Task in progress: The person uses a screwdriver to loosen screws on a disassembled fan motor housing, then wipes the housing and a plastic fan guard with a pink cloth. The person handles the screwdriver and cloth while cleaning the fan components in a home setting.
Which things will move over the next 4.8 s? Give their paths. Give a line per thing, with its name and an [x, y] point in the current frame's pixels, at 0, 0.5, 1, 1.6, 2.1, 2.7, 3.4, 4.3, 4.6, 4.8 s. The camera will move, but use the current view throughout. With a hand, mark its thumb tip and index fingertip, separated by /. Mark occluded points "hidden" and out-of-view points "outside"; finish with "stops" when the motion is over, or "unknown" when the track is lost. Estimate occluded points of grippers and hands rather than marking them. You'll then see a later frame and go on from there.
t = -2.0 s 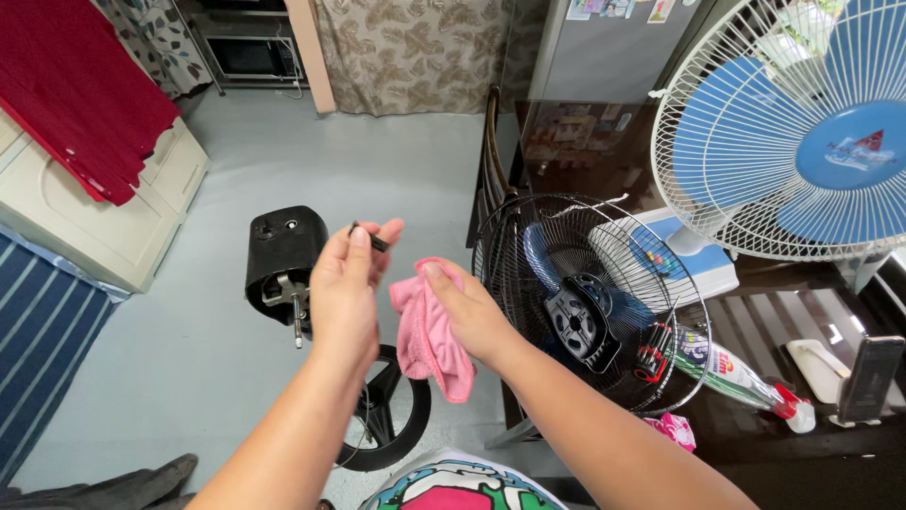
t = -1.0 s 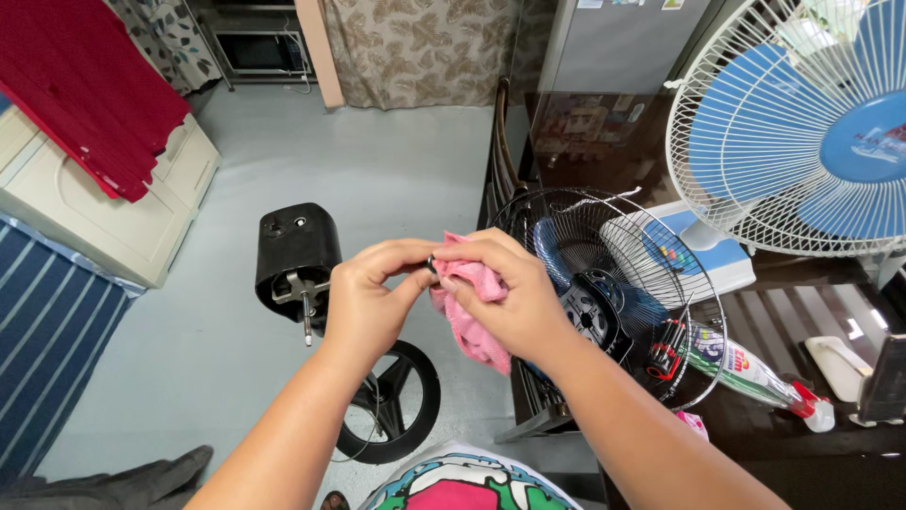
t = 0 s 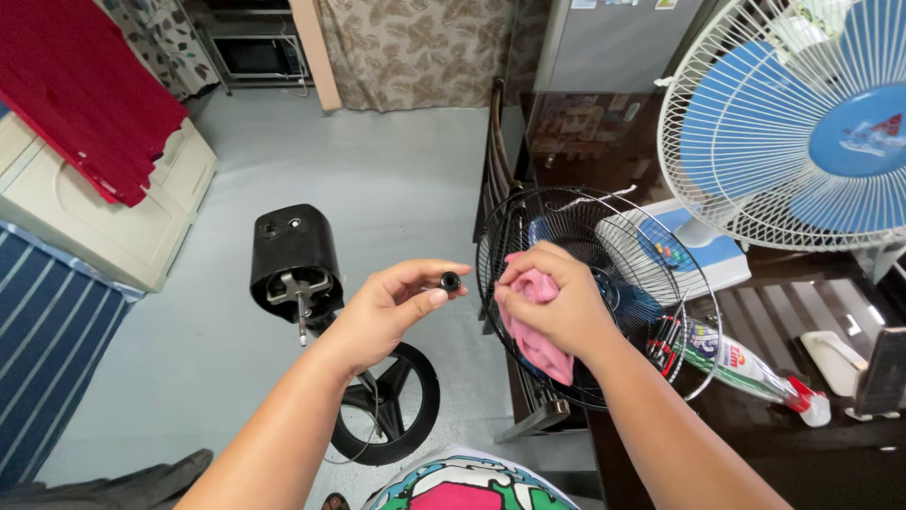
pink cloth: [535, 323] [614, 367] [648, 364] [474, 332] [413, 295] [353, 259] [341, 221] [154, 275] [180, 309] [215, 316]
round black dial knob: [268, 229] [268, 229] [268, 229] [268, 229] hidden hidden [251, 177] hidden hidden hidden
black stand fan with motor housing: [294, 262] [294, 262] [294, 262] [301, 258] [331, 273] [333, 263] [315, 260] [305, 251] stops
left hand: [444, 297]/[461, 271] [528, 344]/[525, 291] [503, 332]/[505, 304] [284, 264]/[287, 259] [330, 293]/[278, 215] [328, 292]/[283, 219] [315, 287]/[265, 209] [208, 258]/[248, 242] [225, 283]/[274, 280] [250, 289]/[298, 301]
right hand: [503, 297]/[504, 280] [578, 312]/[580, 300] [612, 317]/[611, 302] [468, 290]/[455, 278] [281, 234]/[311, 231] [303, 227]/[315, 226] [273, 173]/[290, 190] [156, 285]/[146, 243] [200, 322]/[157, 281] [230, 324]/[203, 287]

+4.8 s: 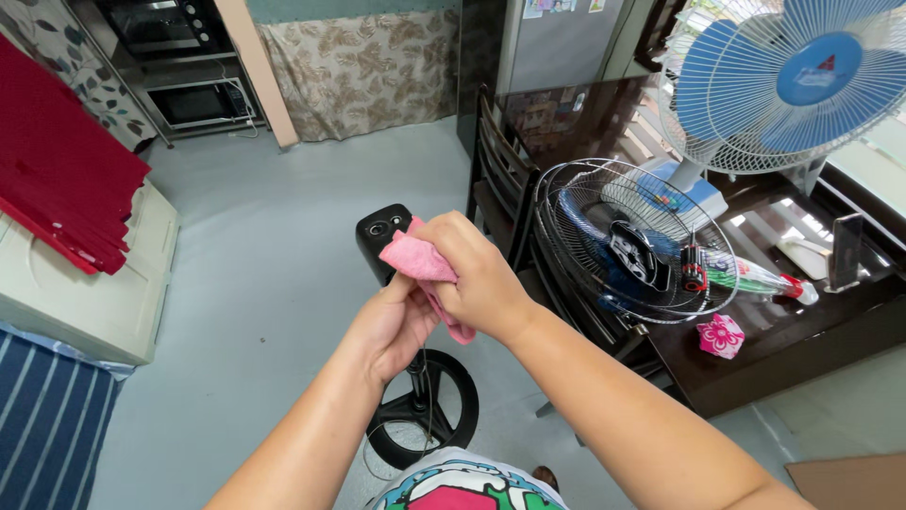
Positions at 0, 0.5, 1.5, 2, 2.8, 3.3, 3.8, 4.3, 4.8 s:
pink cloth: [422, 264] [563, 239] [546, 284] [510, 298] [520, 302] [534, 310] [504, 305] [534, 297] [516, 246]
round black dial knob: hidden [528, 237] [531, 256] [491, 250] [503, 251] [489, 248] [475, 246] [461, 244] [473, 256]
left hand: [410, 254]/[444, 259] [502, 236]/[518, 232] [509, 251]/[508, 254] [474, 252]/[480, 256] [475, 244]/[490, 260] [485, 253]/[478, 245] [464, 246]/[473, 253] [416, 241]/[435, 222] [458, 250]/[476, 237]
right hand: [430, 271]/[414, 238] [562, 193]/[540, 172] [536, 244]/[507, 233] [503, 249]/[486, 234] [512, 248]/[489, 233] [507, 253]/[492, 247] [487, 256]/[490, 236] [506, 265]/[523, 222] [502, 283]/[507, 252]

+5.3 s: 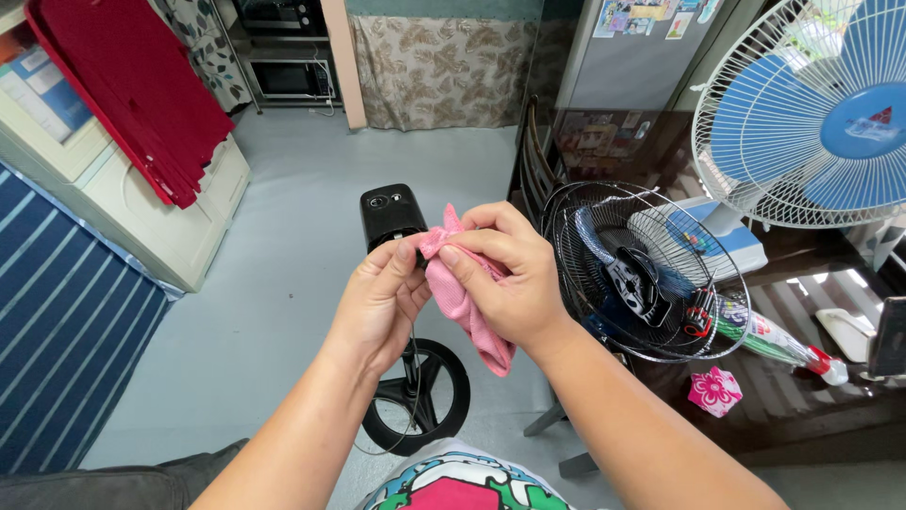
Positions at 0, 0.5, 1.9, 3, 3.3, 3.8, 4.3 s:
pink cloth: [459, 290] [503, 304] [478, 333] [491, 316] [475, 319] [487, 319] [491, 311]
round black dial knob: [422, 258] [427, 252] [437, 253] [447, 261] [445, 239] [444, 253] [456, 244]
left hand: [401, 244]/[426, 242] [395, 233]/[416, 245] [421, 235]/[427, 244] [444, 232]/[437, 247] [427, 220]/[437, 234] [439, 228]/[436, 241] [443, 227]/[448, 229]
right hand: [446, 258]/[445, 244] [465, 242]/[467, 236] [450, 272]/[450, 247] [464, 259]/[462, 254] [462, 243]/[456, 237] [462, 249]/[457, 244] [480, 240]/[471, 237]

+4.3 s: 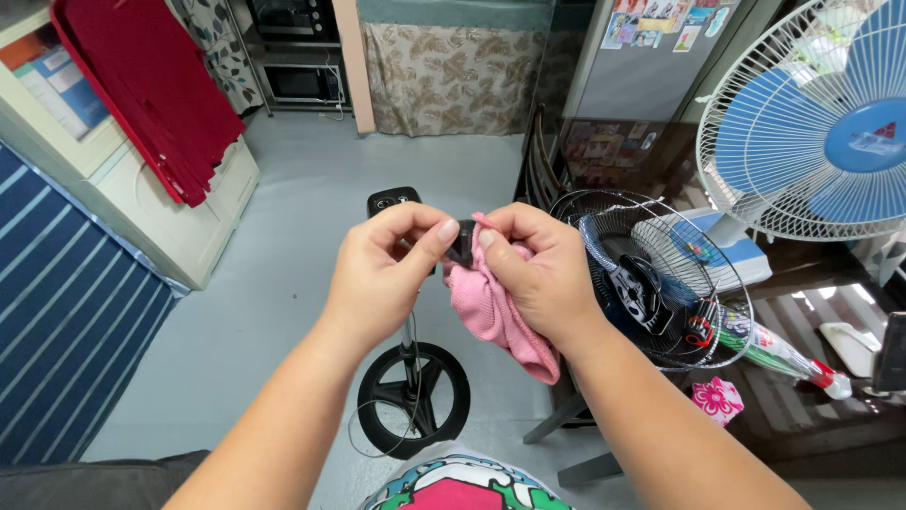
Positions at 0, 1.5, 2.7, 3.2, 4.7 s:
pink cloth: [495, 309] [511, 273] [428, 273] [464, 278] [460, 249]
round black dial knob: [462, 242] [465, 226] hidden [418, 245] [430, 236]
left hand: [449, 225]/[455, 228] [455, 245]/[452, 238] [421, 246]/[445, 240] [404, 243]/[419, 229] [413, 227]/[449, 223]
right hand: [486, 238]/[477, 236] [519, 208]/[545, 200] [421, 289]/[434, 235] [460, 259]/[466, 223] [451, 291]/[459, 219]

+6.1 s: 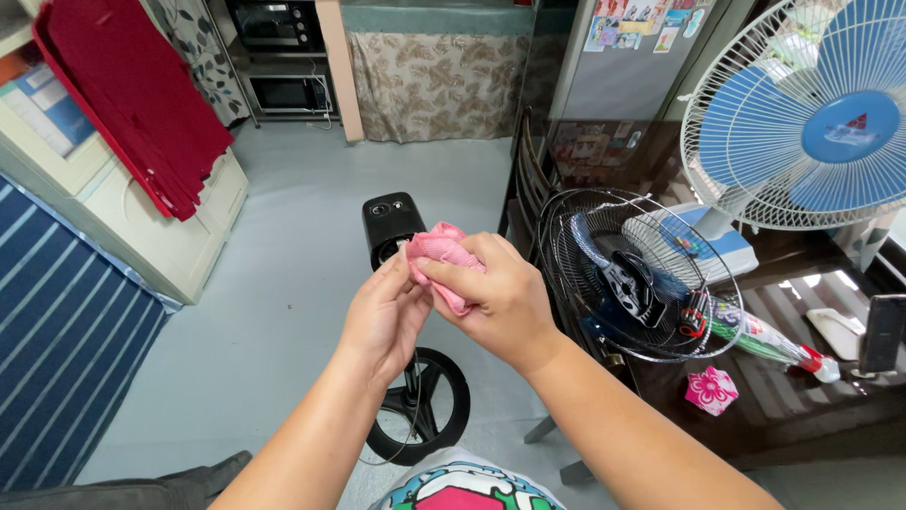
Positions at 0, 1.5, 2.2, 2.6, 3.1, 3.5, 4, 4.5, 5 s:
pink cloth: [444, 264] [753, 397] [615, 318] [501, 307] [502, 304] [524, 321] [457, 274] [442, 311] [381, 335]
black stand fan with motor housing: [392, 228] [392, 228] [392, 228] [392, 228] [392, 228] [397, 239] [401, 249] [411, 238] [410, 268]
left hand: [403, 247]/[431, 241] [613, 263]/[624, 282] [479, 280]/[484, 299] [377, 319]/[368, 305] [404, 276]/[413, 294] [400, 266]/[412, 290] [395, 236]/[386, 254] [419, 242]/[410, 254] [411, 301]/[426, 249]
right hand: [427, 293]/[419, 265] [727, 360]/[715, 355] [596, 296]/[584, 284] [485, 302]/[479, 280] [494, 295]/[493, 277] [519, 307]/[520, 291] [459, 246]/[450, 258] [445, 274]/[430, 289] [395, 313]/[383, 314]

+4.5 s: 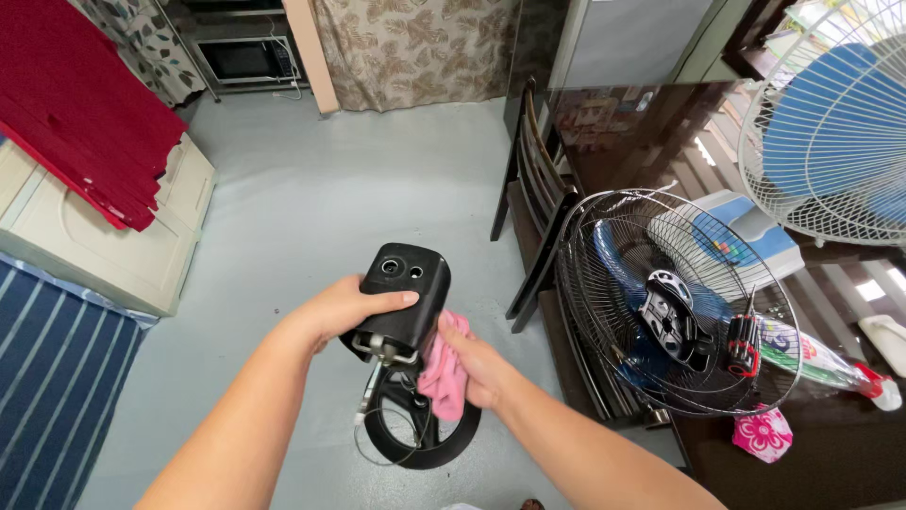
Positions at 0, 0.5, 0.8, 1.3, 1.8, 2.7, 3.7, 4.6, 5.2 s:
pink cloth: [444, 371] [371, 426] [382, 456] [485, 427] [593, 454] [763, 455] [748, 451] hidden hidden
black stand fan with motor housing: [399, 300] [402, 341] [397, 350] [384, 367] [387, 382] [395, 378] [395, 378] [349, 350] [291, 337]
red and black screwdriver: [743, 344] [743, 344] [743, 344] [743, 344] [743, 344] [743, 344] [719, 331] [486, 381] [427, 392]
left hand: [410, 300]/[400, 301] [406, 384]/[419, 300] [367, 396]/[430, 318] [356, 418]/[411, 322] [442, 432]/[448, 335] [655, 440]/[631, 399] [483, 425]/[376, 417] [393, 369]/[310, 309] [327, 356]/[251, 298]
right hand: [444, 318]/[427, 333] [386, 387]/[372, 383] [374, 446]/[377, 397] [472, 413]/[482, 358] [572, 435]/[561, 379] [762, 460]/[737, 411] [710, 329]/[710, 298] [496, 408]/[464, 358] [440, 423]/[410, 363]

